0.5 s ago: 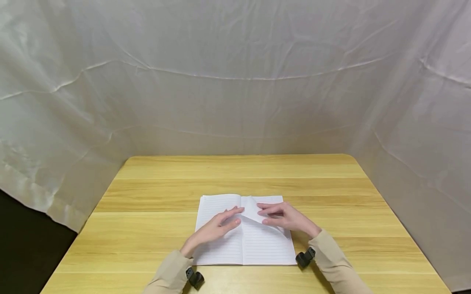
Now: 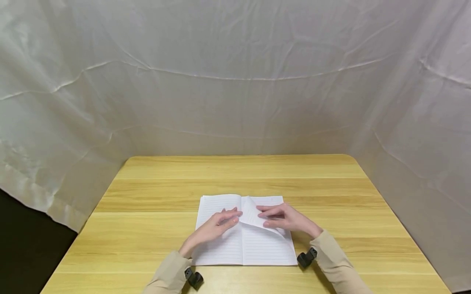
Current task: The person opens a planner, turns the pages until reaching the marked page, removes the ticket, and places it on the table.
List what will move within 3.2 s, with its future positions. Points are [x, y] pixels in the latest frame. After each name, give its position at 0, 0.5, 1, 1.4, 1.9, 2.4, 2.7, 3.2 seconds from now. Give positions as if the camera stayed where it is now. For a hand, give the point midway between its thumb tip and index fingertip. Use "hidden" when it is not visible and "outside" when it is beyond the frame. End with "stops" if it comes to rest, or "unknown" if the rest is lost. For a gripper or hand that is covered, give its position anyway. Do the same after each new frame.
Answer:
left hand: [241, 216] [230, 214] [224, 208] [228, 209] [239, 218] [236, 221] stops
right hand: [262, 221] [269, 214] [270, 211] [270, 207] [272, 201] [273, 199] stops

